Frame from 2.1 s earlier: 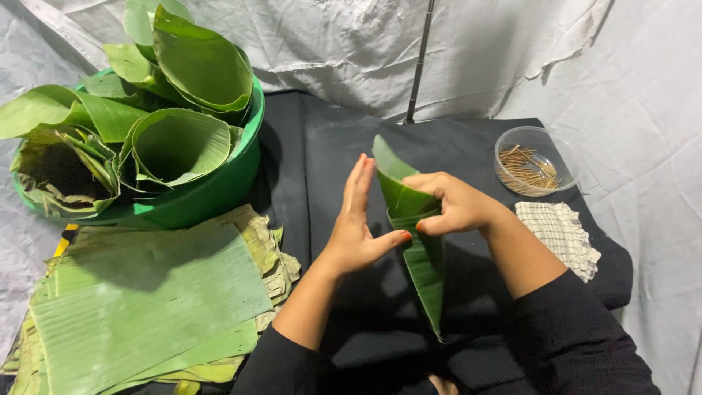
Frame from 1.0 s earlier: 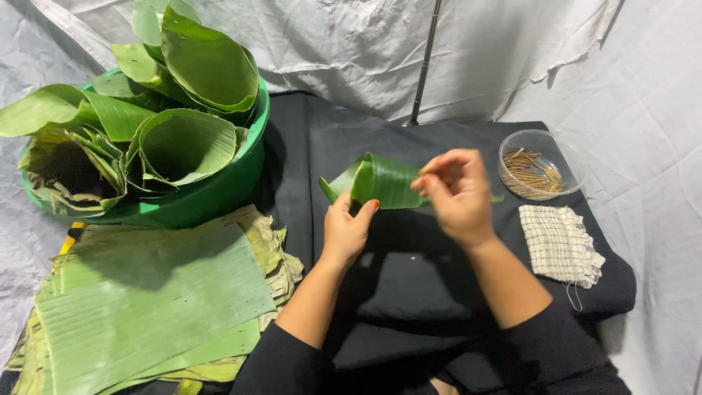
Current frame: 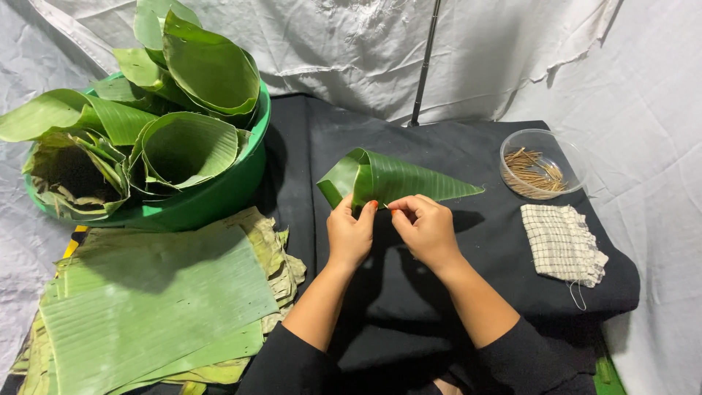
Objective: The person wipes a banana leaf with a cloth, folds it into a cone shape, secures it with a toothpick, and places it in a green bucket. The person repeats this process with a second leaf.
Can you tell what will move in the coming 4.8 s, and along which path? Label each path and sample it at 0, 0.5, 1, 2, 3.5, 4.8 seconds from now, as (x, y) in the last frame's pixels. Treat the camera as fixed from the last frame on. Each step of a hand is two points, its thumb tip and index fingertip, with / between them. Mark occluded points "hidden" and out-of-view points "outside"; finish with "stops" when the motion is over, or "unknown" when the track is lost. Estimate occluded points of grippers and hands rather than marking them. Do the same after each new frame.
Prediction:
banana leaf cone: (391, 180) (389, 180) (389, 183) (390, 197) (418, 200) (364, 78)
left hand: (376, 201)/(375, 196) (373, 204)/(370, 198) (374, 208)/(376, 202) (383, 219)/(380, 206) (430, 264)/(428, 223) (324, 196)/(319, 176)
right hand: (397, 213)/(391, 211) (392, 213)/(385, 206) (394, 212)/(402, 213) (423, 242)/(419, 180) (432, 236)/(431, 188) (371, 140)/(381, 93)

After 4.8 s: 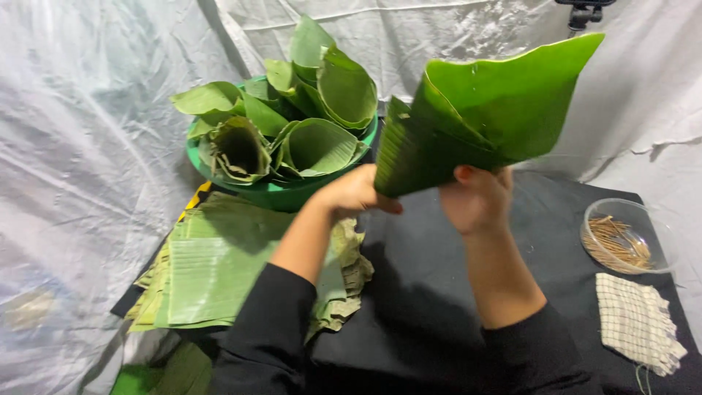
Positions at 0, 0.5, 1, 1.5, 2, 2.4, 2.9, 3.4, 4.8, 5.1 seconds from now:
banana leaf cone: (466, 121) (390, 124) (365, 142) (353, 144) (346, 142) (339, 130) (346, 142) stops
flat rectangular banana leaf: (244, 280) (244, 280) (244, 280) (244, 280) (244, 280) (244, 280) (244, 280) (236, 260) (429, 261) (491, 261)
left hand: (403, 215)/(402, 197) (339, 163)/(350, 133) (349, 146)/(303, 89) (308, 156)/(327, 115) (316, 138)/(320, 118) (308, 162)/(309, 136) (209, 255)/(201, 242) (216, 277)/(202, 271) (340, 263)/(335, 254) (397, 262)/(394, 251)
right hand: (459, 176)/(481, 136) (370, 164)/(388, 139) (372, 175)/(362, 145) (376, 150)/(379, 134) (360, 147)/(366, 136) (368, 157)/(369, 151) (341, 212)/(344, 199) (339, 253)/(342, 228) (500, 269)/(504, 257) (560, 279)/(565, 267)

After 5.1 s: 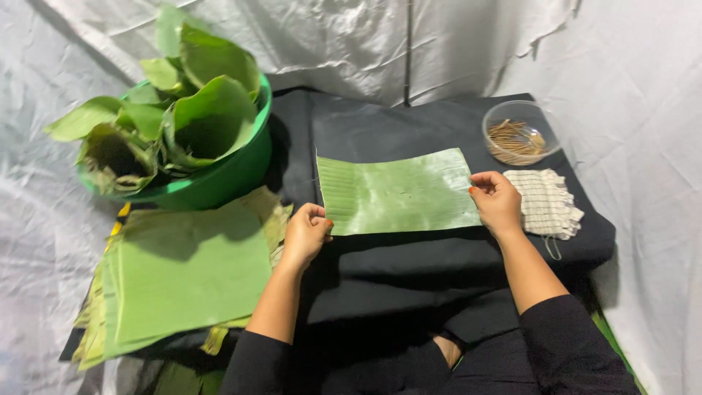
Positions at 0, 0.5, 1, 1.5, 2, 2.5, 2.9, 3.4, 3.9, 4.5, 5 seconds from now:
flat rectangular banana leaf: (399, 194) (431, 192) (425, 190) stops
white checkered cloth: (544, 203) (551, 205) (538, 197) (509, 181) (423, 195) (463, 190) (419, 182) (456, 177) (430, 182) (433, 178) (465, 190)
left hand: (330, 225)/(324, 216) (359, 219)/(351, 212) (360, 225)/(359, 211) (373, 226)/(364, 204) (371, 228)/(361, 204) (374, 229)/(363, 205) (372, 230)/(361, 206) stops
right hand: (472, 192)/(472, 180) (514, 187)/(517, 177) (522, 201)/(527, 189) (504, 179)/(510, 175) (411, 208)/(411, 188) (440, 199)/(446, 180) (402, 193)/(403, 174) (435, 184)/(442, 167) (416, 195)/(418, 175) (409, 185)/(417, 168) (450, 203)/(451, 181)

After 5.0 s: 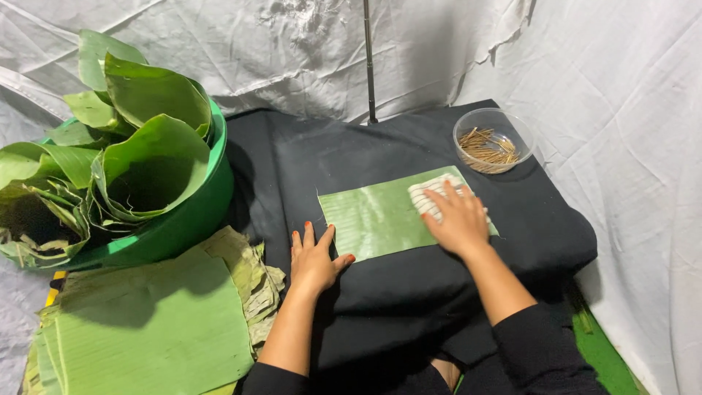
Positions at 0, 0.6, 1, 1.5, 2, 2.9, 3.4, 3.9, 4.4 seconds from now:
white checkered cloth: (441, 200) (403, 220) (459, 210) (400, 214) (404, 218) (343, 222) (382, 203) (341, 203) (350, 204)
left hand: (352, 257)/(331, 228) (352, 258)/(333, 227) (352, 257)/(332, 227) (351, 259)/(332, 228) (352, 259)/(332, 228) (387, 223)/(373, 206) (425, 208)/(413, 191) (364, 198)/(366, 190) (384, 207)/(378, 193)
right hand: (428, 216)/(427, 193) (390, 241)/(386, 216) (448, 226)/(449, 203) (380, 226)/(384, 204) (465, 201)/(471, 182) (464, 203)/(468, 202) (459, 204)/(465, 204) stops

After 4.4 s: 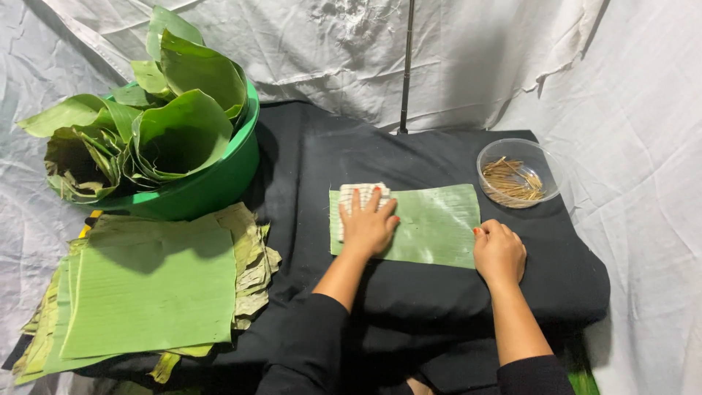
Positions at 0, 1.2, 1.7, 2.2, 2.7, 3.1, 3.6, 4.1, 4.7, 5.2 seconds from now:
white checkered cloth: (364, 208) (346, 229) (391, 229) (356, 227) (363, 206) (377, 209) (355, 227) (339, 222) (282, 210) (288, 208)
left hand: (396, 217)/(394, 203) (387, 238)/(377, 217) (428, 245)/(421, 213) (394, 232)/(378, 211) (393, 210)/(387, 193) (411, 219)/(405, 201) (396, 234)/(382, 214) (357, 222)/(352, 204) (322, 217)/(317, 205) (339, 255)/(346, 236)
right hand: (477, 231)/(482, 235) (474, 231)/(479, 234) (475, 232)/(481, 234) (475, 232)/(481, 235) (477, 232)/(483, 236) (479, 232)/(484, 236) (478, 233)/(484, 238) (482, 230)/(491, 235) (479, 234)/(485, 234) (499, 235)/(498, 228)

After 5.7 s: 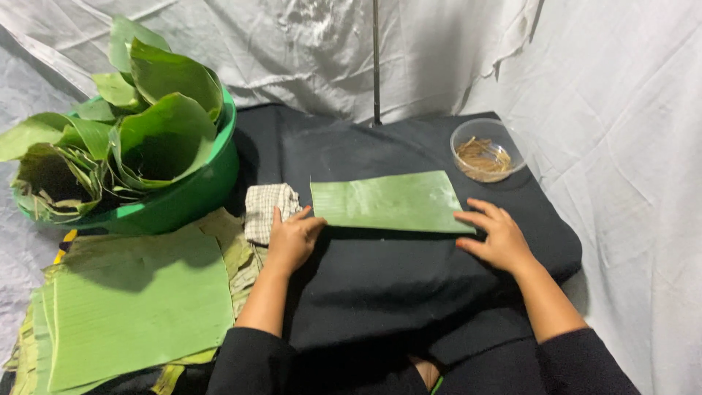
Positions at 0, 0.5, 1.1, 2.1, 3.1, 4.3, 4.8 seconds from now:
flat rectangular banana leaf: (389, 203) (397, 202) (392, 217) (388, 209) stops
white checkered cloth: (271, 212) (271, 212) (271, 212) (271, 212) (293, 186) (331, 212) (388, 207)
left hand: (319, 226)/(325, 223) (316, 220)/(322, 216) (301, 200)/(308, 194) (328, 216)/(322, 193) (298, 206)/(294, 178) (359, 217)/(346, 199) (424, 220)/(409, 200)
right hand: (459, 244)/(456, 218) (484, 219)/(474, 212) (467, 176)/(472, 173) (449, 184)/(440, 160) (434, 210)/(437, 194) stops

